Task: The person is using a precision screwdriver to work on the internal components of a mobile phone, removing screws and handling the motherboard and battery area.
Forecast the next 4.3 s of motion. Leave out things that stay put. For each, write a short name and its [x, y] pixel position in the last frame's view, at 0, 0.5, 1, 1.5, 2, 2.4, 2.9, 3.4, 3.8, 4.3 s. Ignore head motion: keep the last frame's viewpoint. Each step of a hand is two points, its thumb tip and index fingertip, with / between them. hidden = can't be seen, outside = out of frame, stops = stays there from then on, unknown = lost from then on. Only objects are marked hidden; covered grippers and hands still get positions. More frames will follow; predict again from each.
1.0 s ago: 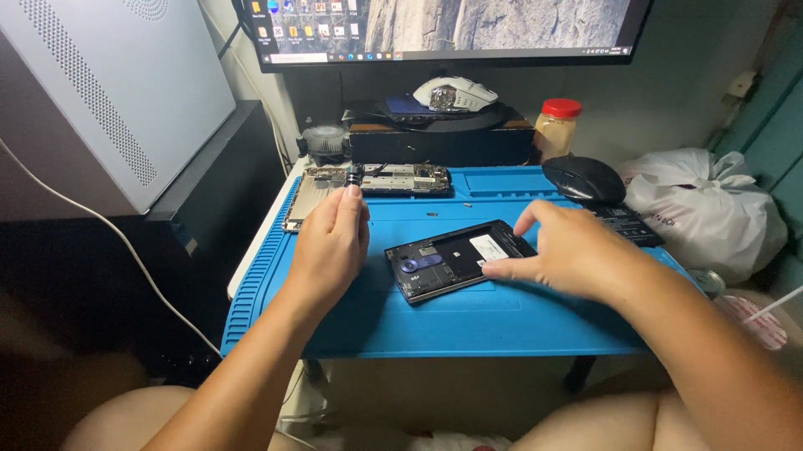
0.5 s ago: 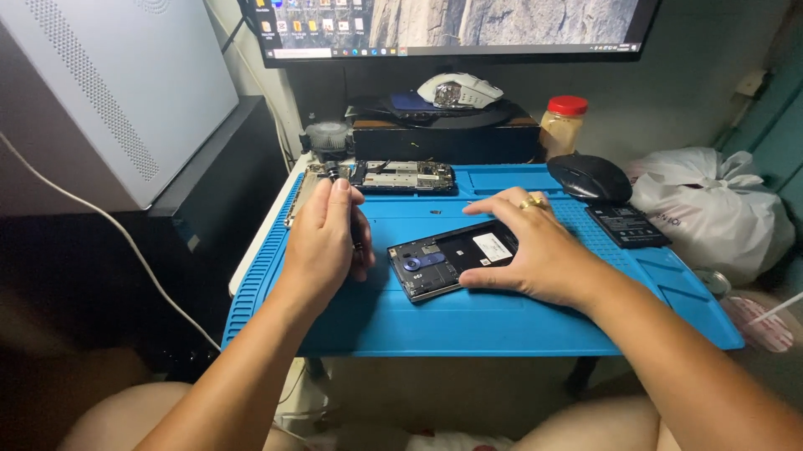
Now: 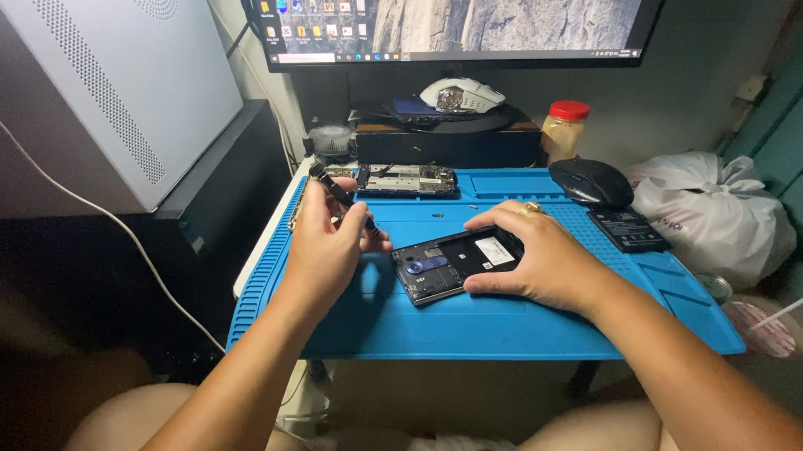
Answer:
black precision screwdriver: [348, 203] [353, 201] [383, 200] [405, 200] [423, 197] [423, 198] [436, 191] stops
left hand: [364, 209]/[357, 189] [371, 209]/[355, 184] [393, 205]/[346, 152] [419, 208]/[383, 150] [429, 210]/[419, 137] [428, 213]/[418, 136] [443, 207]/[447, 139] [442, 196]/[454, 138] [447, 190]/[458, 136] [443, 196]/[453, 134]
right hand: [464, 293]/[469, 230] [443, 277]/[454, 234] [435, 277]/[441, 248] stops

